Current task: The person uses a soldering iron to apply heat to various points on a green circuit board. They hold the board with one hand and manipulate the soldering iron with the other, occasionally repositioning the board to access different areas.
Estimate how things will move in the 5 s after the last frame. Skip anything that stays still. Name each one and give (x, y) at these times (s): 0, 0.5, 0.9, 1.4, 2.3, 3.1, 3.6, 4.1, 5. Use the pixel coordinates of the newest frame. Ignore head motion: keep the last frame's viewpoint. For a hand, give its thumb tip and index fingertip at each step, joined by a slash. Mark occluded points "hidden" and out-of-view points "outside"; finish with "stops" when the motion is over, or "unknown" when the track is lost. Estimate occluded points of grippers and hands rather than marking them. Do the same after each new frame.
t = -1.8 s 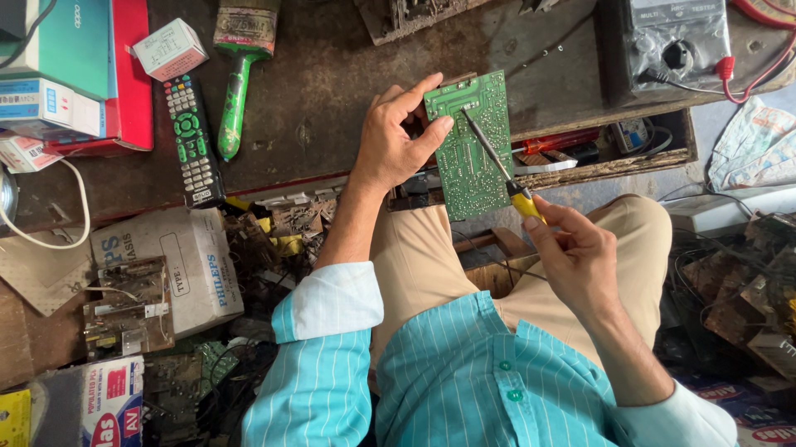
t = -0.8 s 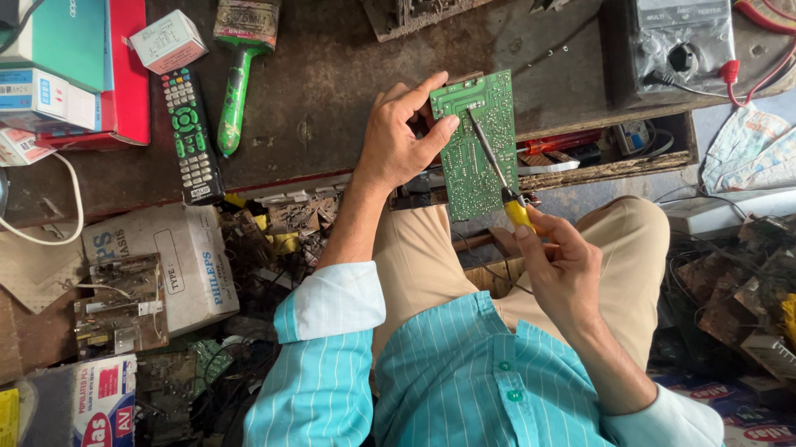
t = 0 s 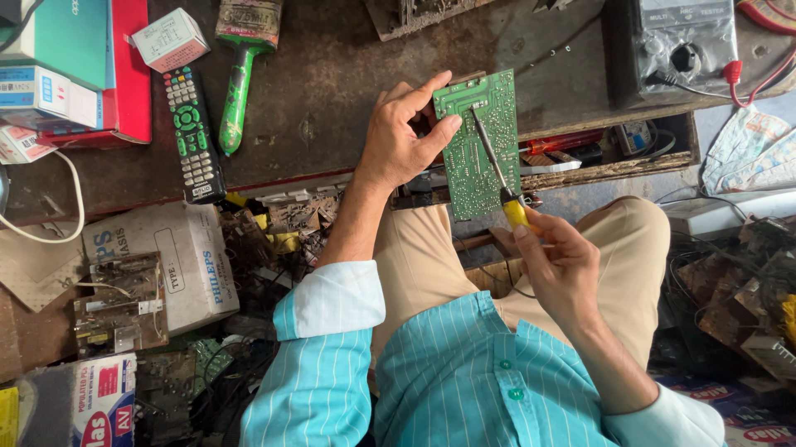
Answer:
yellow-handled soldering iron: (509, 197) (522, 192) (537, 183) (549, 173) (527, 186) (526, 188) (522, 177) (552, 185) (531, 174)
right hand: (521, 230)/(521, 212) (539, 230)/(544, 208) (552, 216)/(559, 191) (566, 201)/(570, 185) (547, 217)/(549, 193) (544, 221)/(546, 199) (543, 213)/(546, 189) (571, 216)/(575, 191) (546, 209)/(547, 190)

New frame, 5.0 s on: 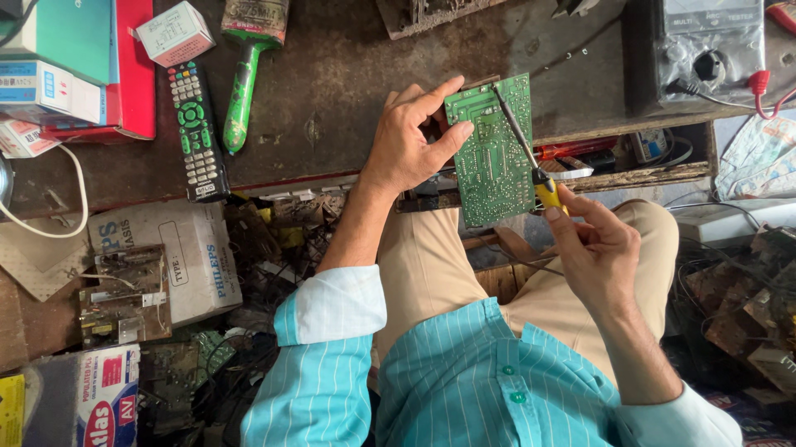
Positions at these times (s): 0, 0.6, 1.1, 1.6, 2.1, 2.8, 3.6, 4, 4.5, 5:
green circuit board: (493, 150) (490, 150) (489, 149) (489, 148) (489, 149) (490, 147) (490, 148) (492, 148) (487, 148) (475, 143)
yellow-handled soldering iron: (540, 178) (537, 179) (533, 177) (530, 179) (531, 176) (534, 175) (533, 176) (537, 176) (559, 204) (611, 229)
left hand: (470, 128)/(460, 81) (467, 128)/(459, 81) (467, 127)/(457, 79) (466, 127)/(457, 79) (466, 125)/(456, 77) (466, 124)/(457, 76) (466, 127)/(455, 78) (468, 124)/(458, 77) (461, 121)/(450, 74) (451, 113)/(442, 70)
right hand: (555, 214)/(556, 194) (551, 213)/(554, 193) (544, 215)/(550, 192) (543, 216)/(546, 192) (540, 215)/(546, 193) (550, 207)/(549, 185) (547, 210)/(548, 189) (549, 210)/(552, 189) (575, 226)/(561, 220) (621, 253)/(605, 239)

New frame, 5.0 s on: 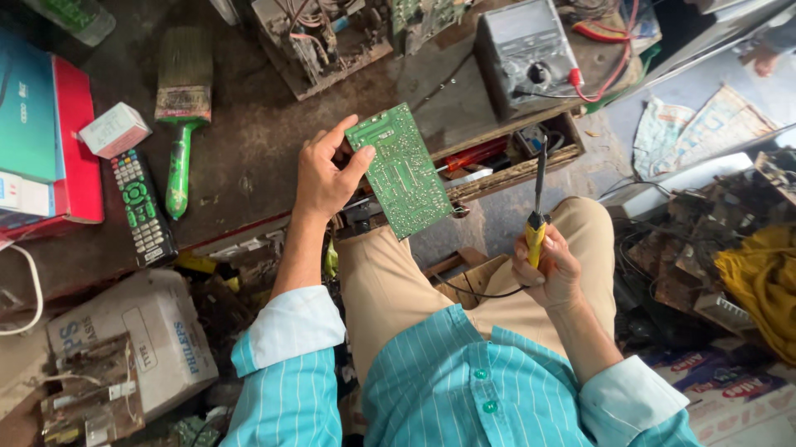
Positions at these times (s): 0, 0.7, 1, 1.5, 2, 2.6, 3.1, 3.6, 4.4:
yellow-handled soldering iron: (536, 220) (517, 202) (467, 189) (461, 184) (466, 190) (482, 184) (469, 191) (458, 192) (458, 189)
left hand: (371, 151)/(357, 118) (388, 146)/(370, 109) (379, 157)/(363, 122) (379, 160)/(362, 124) (376, 161)/(363, 123) (391, 143)/(370, 116) stops
right hand: (549, 238)/(533, 229) (535, 233)/(533, 214) (487, 212)/(485, 194) (484, 204)/(479, 187) (487, 214)/(484, 197) (501, 213)/(500, 192) (489, 214)/(487, 196) (477, 216)/(475, 197) (478, 214)/(476, 194)

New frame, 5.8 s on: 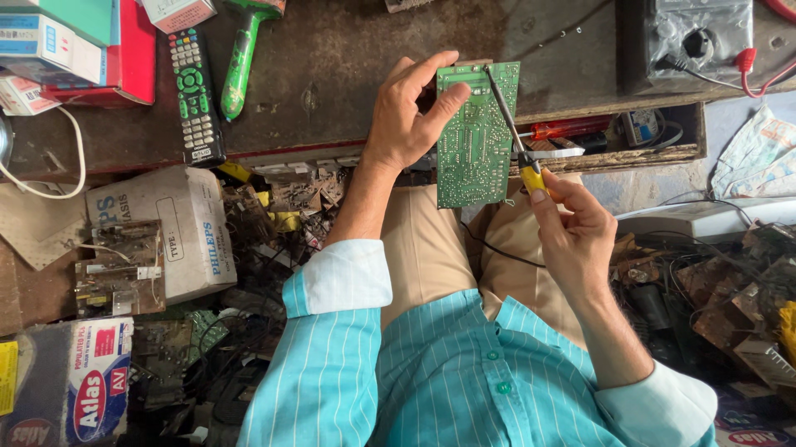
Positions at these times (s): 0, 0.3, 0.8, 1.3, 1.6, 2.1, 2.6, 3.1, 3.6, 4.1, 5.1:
yellow-handled soldering iron: (525, 160) (526, 160) (533, 160) (527, 162) (536, 161) (551, 150) (551, 151) (547, 161) (549, 149) (547, 148) (521, 183)
left hand: (464, 93)/(452, 55) (452, 84)/(450, 53) (466, 99)/(452, 54) stops
right hand: (539, 195)/(541, 174) (539, 195)/(541, 173) (545, 194)/(548, 171) (539, 196)/(541, 173) (550, 194)/(559, 172) (563, 184)/(573, 162) (563, 187)/(572, 163) (561, 198)/(568, 175) (562, 184)/(571, 162) (558, 183)/(566, 162) (540, 215)/(545, 197)

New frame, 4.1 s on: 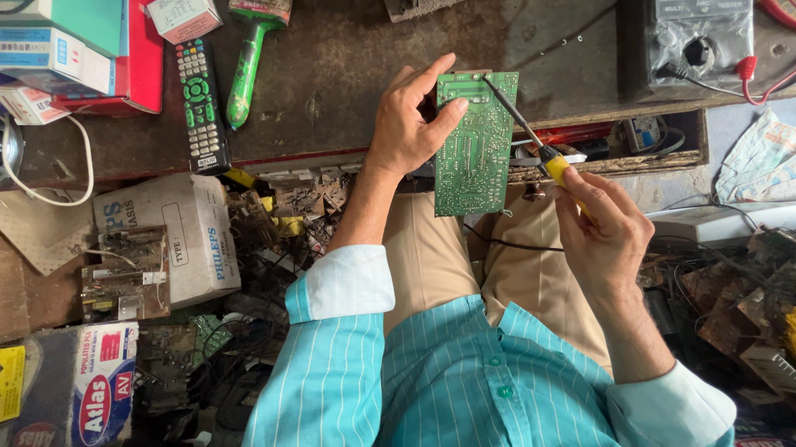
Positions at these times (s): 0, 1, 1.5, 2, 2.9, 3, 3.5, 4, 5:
yellow-handled soldering iron: (549, 154) (524, 189) (529, 170) (524, 170) (524, 176) (524, 175) (526, 171) (527, 169) (533, 168)
right hand: (560, 189)/(568, 168) (543, 221)/(547, 203) (545, 202)/(546, 184) (540, 202)/(539, 184) (539, 208)/(538, 190) (539, 207)/(538, 189) (540, 204)/(538, 187) (543, 202)/(540, 185) (547, 205)/(550, 183)

